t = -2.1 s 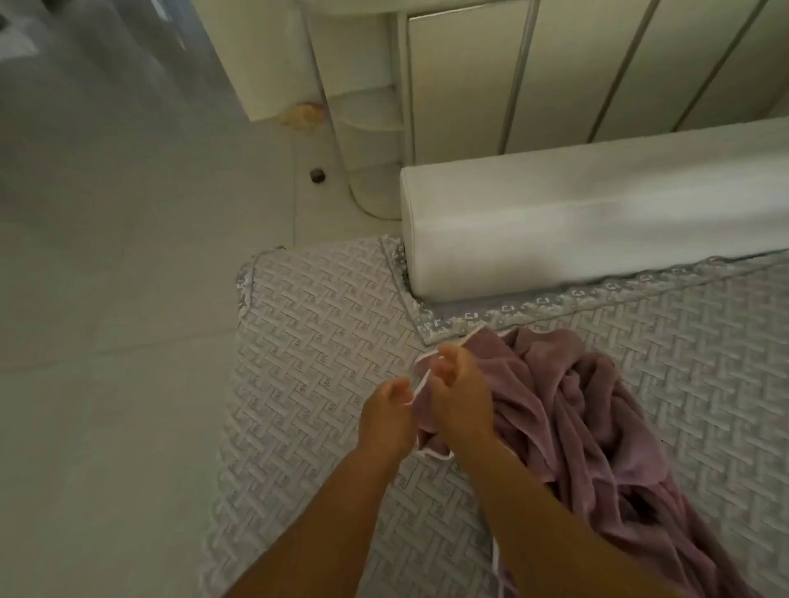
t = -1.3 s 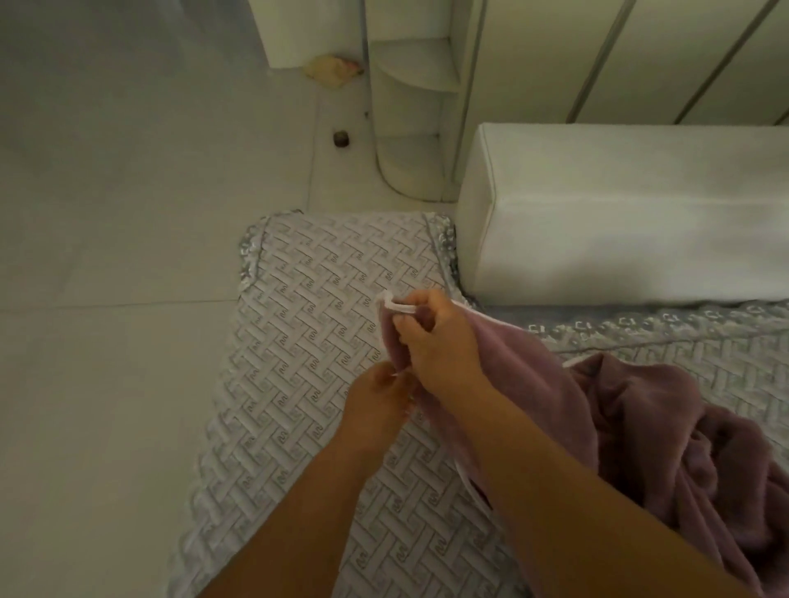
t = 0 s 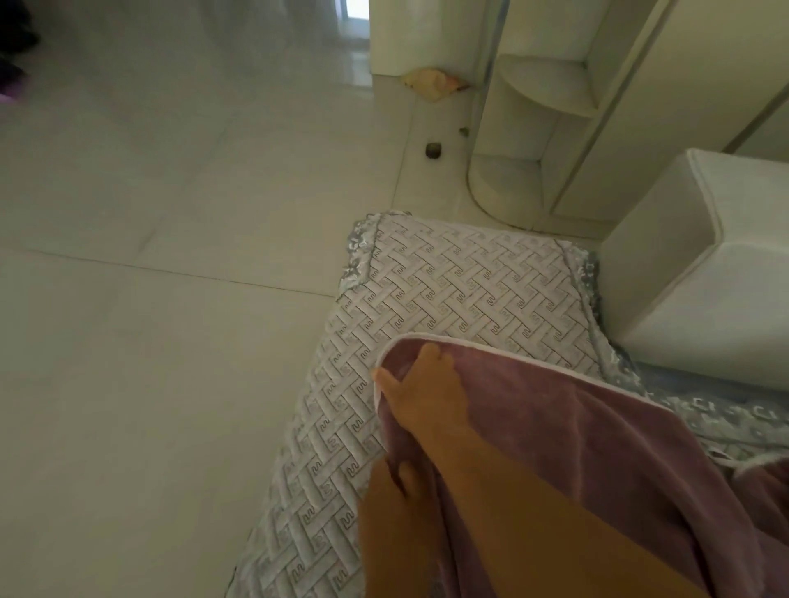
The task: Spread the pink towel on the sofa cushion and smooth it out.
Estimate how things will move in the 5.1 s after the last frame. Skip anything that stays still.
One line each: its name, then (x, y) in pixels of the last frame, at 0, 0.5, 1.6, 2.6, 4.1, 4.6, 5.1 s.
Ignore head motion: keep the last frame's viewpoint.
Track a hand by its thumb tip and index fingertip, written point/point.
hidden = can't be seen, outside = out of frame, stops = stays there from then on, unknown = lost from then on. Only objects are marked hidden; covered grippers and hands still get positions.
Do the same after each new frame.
pink towel with white trim: (629, 493) (536, 440) (627, 597) outside outside outside outside
left hand: (400, 455)/(411, 473) (310, 397)/(321, 411) (357, 551)/(322, 520) outside outside outside outside
right hand: (383, 365)/(425, 349) (359, 303)/(361, 298) (365, 519)/(348, 478) outside outside outside outside

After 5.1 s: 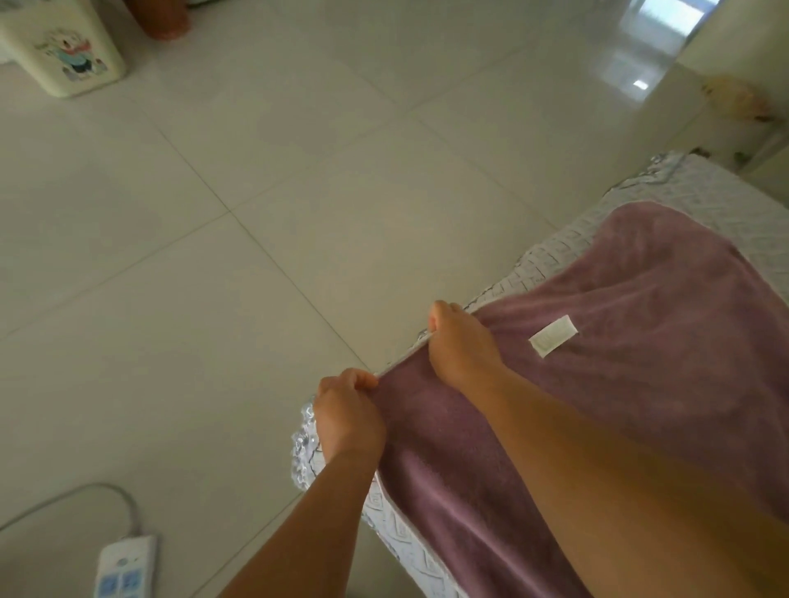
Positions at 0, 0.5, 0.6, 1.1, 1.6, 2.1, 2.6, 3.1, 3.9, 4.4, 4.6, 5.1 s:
pink towel with white trim: (690, 425) (726, 476) (767, 514) outside outside outside outside outside outside outside outside outside
left hand: (348, 399)/(376, 382) (406, 422)/(410, 391) (424, 406)/(428, 387) (780, 425)/(770, 399) outside outside outside outside outside outside outside outside
right hand: (451, 334)/(434, 325) (410, 391)/(404, 386) (438, 374)/(431, 360) outside outside outside outside outside outside outside outside outside

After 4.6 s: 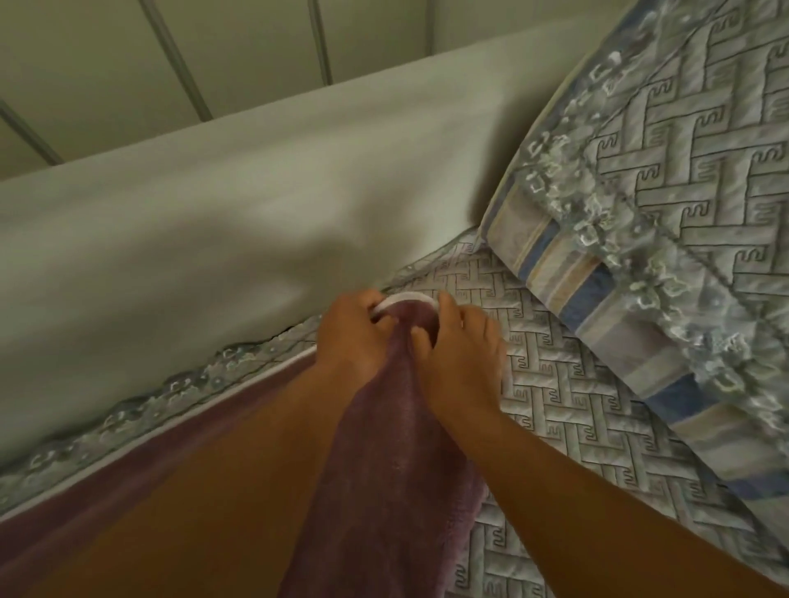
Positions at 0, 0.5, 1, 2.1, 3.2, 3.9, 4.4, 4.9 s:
pink towel with white trim: (345, 499) (325, 484) (307, 374) (247, 487) outside outside outside outside
left hand: (391, 315)/(394, 320) (318, 332)/(319, 344) (365, 265)/(363, 268) (415, 385)/(423, 356) outside outside outside outside
right hand: (416, 324)/(444, 290) (432, 309)/(440, 308) (456, 240)/(466, 247) (431, 352)/(437, 315) outside outside outside outside

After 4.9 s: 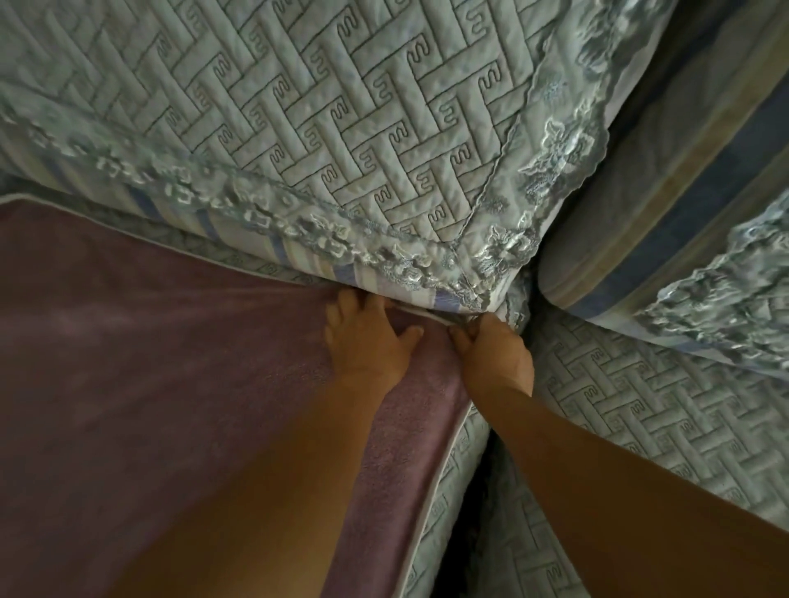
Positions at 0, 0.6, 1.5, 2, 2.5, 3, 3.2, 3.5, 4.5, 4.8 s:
pink towel with white trim: (185, 419) (78, 482) (215, 425) (92, 416) (127, 424) (10, 523) outside outside outside outside
left hand: (419, 327)/(382, 299) (280, 346)/(276, 303) (113, 247)/(125, 221) (118, 223)/(120, 216) outside outside outside outside outside outside
right hand: (456, 322)/(472, 335) (335, 366)/(333, 307) (154, 251)/(157, 231) (125, 237)/(124, 224) outside outside outside outside outside outside

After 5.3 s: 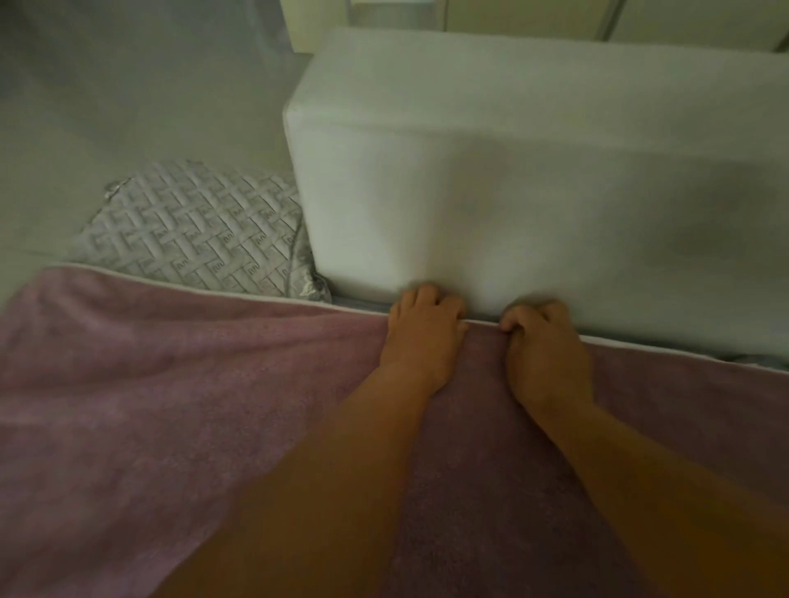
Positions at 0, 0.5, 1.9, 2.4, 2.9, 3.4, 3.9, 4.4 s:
pink towel with white trim: (450, 499) (353, 485) (273, 462) (332, 585) (332, 585) (332, 585) (255, 483) (252, 448)
left hand: (465, 314)/(458, 309) (295, 304)/(301, 298) (143, 274)/(146, 254) (96, 378)/(94, 341) outside outside outside outside
right hand: (521, 331)/(499, 323) (320, 319)/(311, 304) (194, 266)/(184, 265) (119, 362)/(128, 320) outside unknown

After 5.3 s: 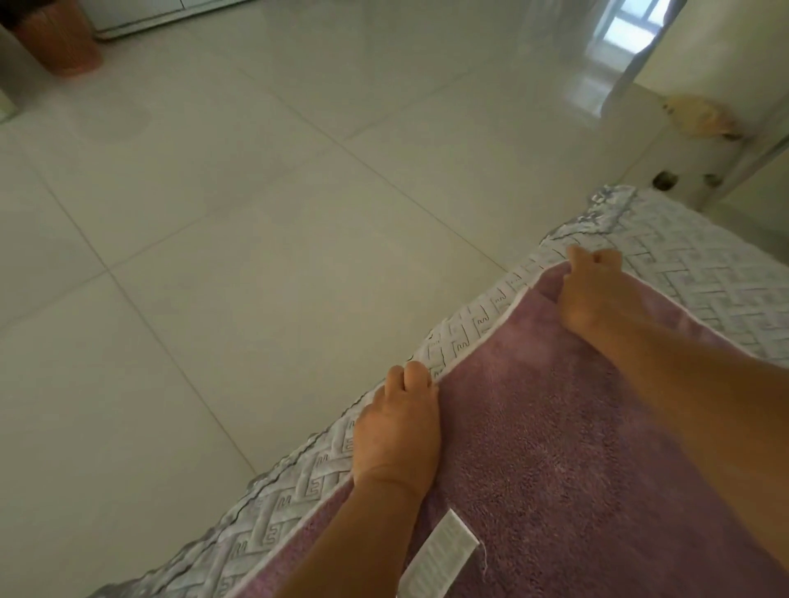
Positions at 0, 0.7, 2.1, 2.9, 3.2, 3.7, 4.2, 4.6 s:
pink towel with white trim: (604, 493) (580, 480) (607, 583) outside stops
left hand: (433, 375)/(422, 383) (517, 294)/(512, 275) outside outside outside unknown
right hand: (578, 280)/(576, 252) (592, 255)/(590, 249) outside outside outside unknown

